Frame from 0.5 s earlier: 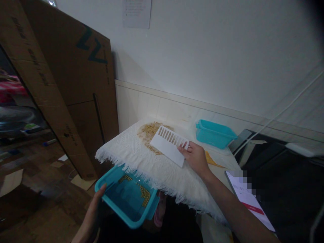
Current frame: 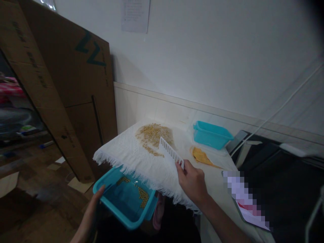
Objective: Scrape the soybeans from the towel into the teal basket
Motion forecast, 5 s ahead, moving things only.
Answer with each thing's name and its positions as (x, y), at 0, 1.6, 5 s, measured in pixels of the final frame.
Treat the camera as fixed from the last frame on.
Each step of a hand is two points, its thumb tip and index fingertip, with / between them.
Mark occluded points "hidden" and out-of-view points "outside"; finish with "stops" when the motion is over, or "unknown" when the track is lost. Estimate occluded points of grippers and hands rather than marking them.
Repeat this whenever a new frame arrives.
white slotted plastic scraper: (171, 153) (149, 141) (146, 146)
right hand: (179, 162)/(179, 169) (159, 146)/(159, 148) (157, 147)/(157, 149)

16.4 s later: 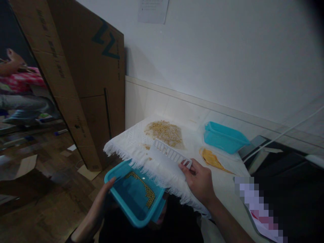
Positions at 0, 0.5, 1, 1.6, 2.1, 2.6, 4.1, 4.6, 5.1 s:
white slotted plastic scraper: (170, 159) (160, 167) (185, 154) (183, 154) (184, 157) (184, 161) (176, 170) (178, 160) (175, 157)
right hand: (180, 164)/(182, 170) (173, 171)/(174, 177) (195, 159)/(197, 166) (193, 159)/(193, 163) (195, 163)/(195, 166) (194, 167)/(196, 172) (189, 175)/(190, 183) (189, 167)/(191, 173) (185, 164)/(186, 168)

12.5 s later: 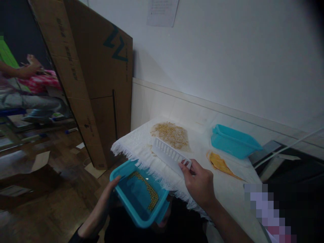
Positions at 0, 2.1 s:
white slotted plastic scraper: (171, 156) (162, 156)
right hand: (182, 163)/(183, 169) (174, 163)/(173, 167)

